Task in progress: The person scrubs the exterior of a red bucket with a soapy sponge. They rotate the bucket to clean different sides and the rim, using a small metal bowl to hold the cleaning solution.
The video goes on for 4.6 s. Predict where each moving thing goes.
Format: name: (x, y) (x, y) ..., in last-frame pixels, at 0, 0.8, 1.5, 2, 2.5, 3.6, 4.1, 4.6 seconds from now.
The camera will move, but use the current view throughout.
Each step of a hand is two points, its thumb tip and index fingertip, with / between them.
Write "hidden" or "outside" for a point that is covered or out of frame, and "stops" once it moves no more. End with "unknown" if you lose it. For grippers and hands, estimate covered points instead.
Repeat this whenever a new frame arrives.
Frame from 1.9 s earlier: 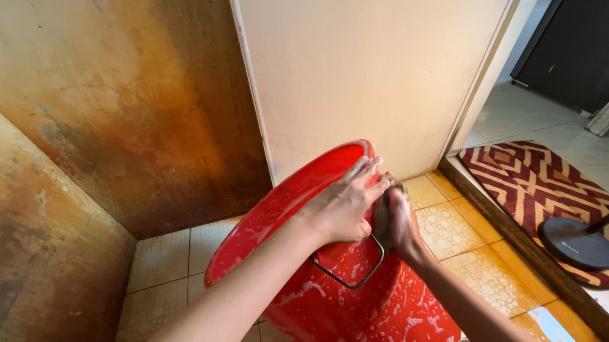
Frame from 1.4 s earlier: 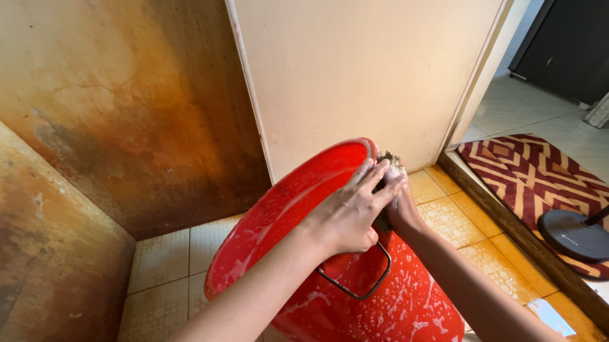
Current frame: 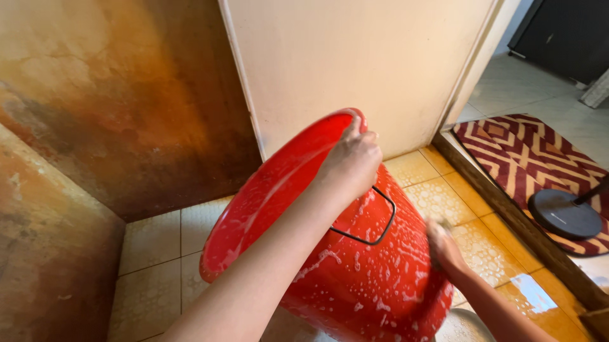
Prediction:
red plastic bucket: (328, 237) (323, 237) (326, 237) (323, 230) (326, 226) (354, 248) (336, 243) (328, 246)
soapy greenish sponge: (438, 237) (390, 218) (396, 223) (411, 215) (407, 220) (422, 206) (414, 206) (399, 173)
left hand: (366, 160)/(365, 162) (359, 144)/(363, 150) (362, 148)/(357, 142) (377, 164)/(394, 153) (392, 151)/(396, 131) (349, 183)/(398, 133) (365, 149)/(363, 153) (357, 146)/(354, 154)
right hand: (439, 225)/(429, 226) (388, 229)/(396, 213) (386, 231)/(391, 217) (422, 208)/(404, 210) (388, 233)/(390, 214) (422, 206)/(410, 215) (416, 196)/(408, 194) (395, 161)/(386, 162)

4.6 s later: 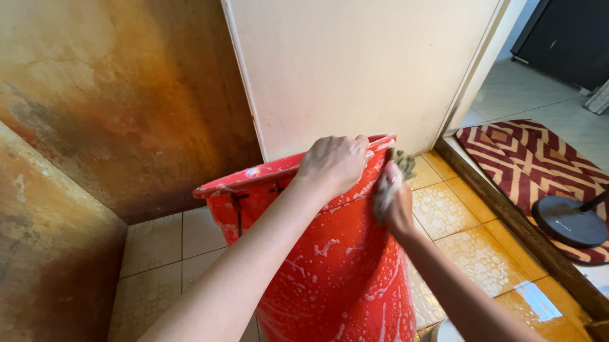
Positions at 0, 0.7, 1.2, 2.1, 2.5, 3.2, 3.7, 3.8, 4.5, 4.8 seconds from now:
red plastic bucket: (324, 249) (314, 255) (318, 257) (310, 255) (310, 256) (305, 254) (305, 251) (302, 249) (308, 246) (325, 242)
soapy greenish sponge: (395, 176) (395, 165) (342, 214) (386, 235) (379, 209) (370, 236) (373, 187) (350, 169) (366, 173) (376, 127)
left hand: (353, 149)/(350, 156) (354, 146)/(353, 155) (360, 157)/(365, 164) (361, 164)/(342, 166) (324, 145)/(325, 158) (319, 143)/(317, 146) (323, 140)/(326, 136) (322, 145)/(324, 138) (325, 149)/(326, 154) (329, 157)/(331, 156)
right hand: (391, 164)/(382, 164) (388, 165)/(377, 170) (328, 219)/(342, 179) (384, 243)/(383, 240) (375, 205)/(365, 223) (366, 238)/(368, 236) (362, 178)/(355, 191) (338, 170)/(334, 183) (367, 164)/(359, 179) (374, 116)/(365, 118)

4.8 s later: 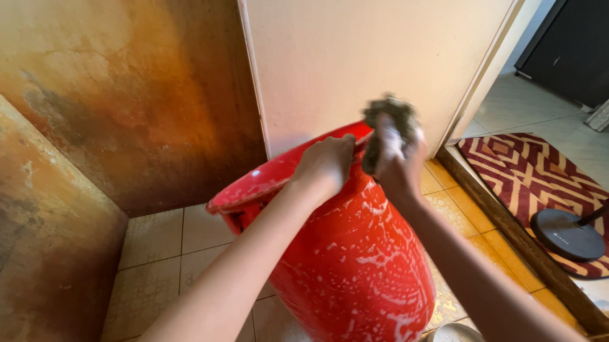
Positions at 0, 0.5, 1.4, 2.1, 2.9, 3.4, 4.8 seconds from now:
red plastic bucket: (333, 237) (329, 242) (308, 244) (316, 240) (315, 236) (320, 238) (309, 242)
soapy greenish sponge: (388, 128) (406, 147) (360, 197) (382, 180) (379, 182) (401, 220) (376, 202)
left hand: (340, 155)/(342, 155) (340, 175)/(330, 149) (343, 143)/(361, 117) (356, 148)/(372, 122) (370, 147)/(381, 132) (363, 152)/(387, 131) (335, 126)/(329, 133)
right hand: (387, 117)/(378, 119) (403, 137)/(403, 138) (362, 194)/(372, 176) (386, 157)/(376, 168) (373, 173)/(374, 161) (400, 205)/(385, 203) (378, 195)/(371, 190)

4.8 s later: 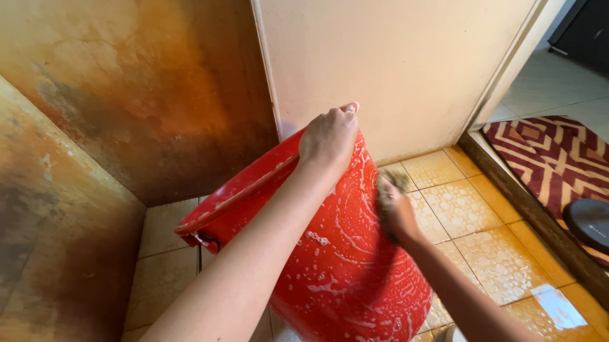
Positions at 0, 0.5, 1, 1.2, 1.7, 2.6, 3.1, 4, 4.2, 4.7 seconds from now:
red plastic bucket: (319, 237) (316, 238) (317, 238) (317, 235) (310, 238) (313, 248) (303, 245) (313, 231) stops
soapy greenish sponge: (391, 195) (417, 252) (370, 179) (363, 179) (365, 174) (364, 172) (364, 194) (367, 232) (391, 194) (387, 216)
left hand: (348, 114)/(341, 121) (333, 127)/(336, 137) (341, 123)/(342, 119) (342, 124)/(341, 128) (351, 129)/(351, 137) (345, 143)/(339, 146) (328, 144)/(323, 154) (386, 158)/(381, 125) (380, 155)/(379, 127) (362, 144)/(369, 125)
right hand: (393, 187)/(386, 182) (417, 236)/(405, 234) (366, 172)/(371, 165) (359, 176)/(366, 166) (354, 171)/(355, 164) (355, 168)/(354, 174) (363, 180)/(355, 176) (363, 222)/(379, 198) (397, 176)/(381, 185) (392, 202)/(381, 211)

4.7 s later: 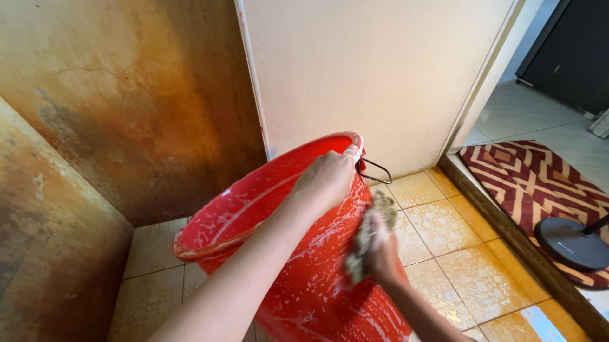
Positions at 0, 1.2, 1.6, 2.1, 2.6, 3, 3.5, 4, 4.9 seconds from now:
red plastic bucket: (300, 247) (300, 244) (294, 244) (293, 246) (294, 246) (294, 248) (287, 252) (290, 249) (293, 242)
soapy greenish sponge: (370, 230) (406, 262) (359, 220) (368, 199) (374, 210) (373, 215) (363, 223) (366, 223) (336, 241)
left hand: (342, 163)/(349, 145) (329, 155)/(337, 162) (325, 151)/(331, 156) (332, 151)/(335, 158) (329, 153)/(332, 162) (328, 156)/(335, 159) (334, 149)/(337, 158) (339, 145)/(344, 155) (337, 150)/(341, 154)
right hand: (375, 217)/(365, 225) (398, 261)/(389, 272) (356, 231)/(355, 232) (367, 192)/(358, 202) (383, 205)/(383, 196) (368, 213)/(375, 205) (357, 216)/(365, 205) (365, 211)/(382, 201) (314, 263)/(341, 230)

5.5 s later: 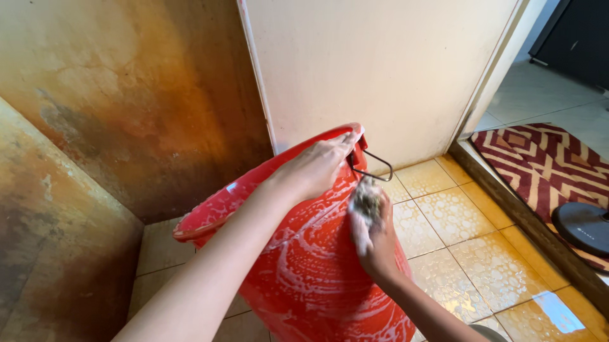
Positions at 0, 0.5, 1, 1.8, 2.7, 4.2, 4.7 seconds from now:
red plastic bucket: (309, 245) (298, 251) (293, 255) (306, 248) (320, 231) (318, 237) (318, 238)
soapy greenish sponge: (366, 204) (343, 219) (357, 174) (363, 172) (356, 195) (384, 157) (403, 211)
left hand: (331, 159)/(356, 126) (352, 151)/(340, 139) (338, 167)/(329, 163) (333, 157)/(329, 166) (349, 146)/(344, 154) (352, 161)/(338, 176) (333, 174)/(338, 158)
right hand: (365, 213)/(373, 196) (336, 234)/(352, 206) (363, 173)/(350, 167) (358, 163)/(354, 152) (348, 197)/(363, 167) (377, 149)/(379, 145) (412, 201)/(403, 206)

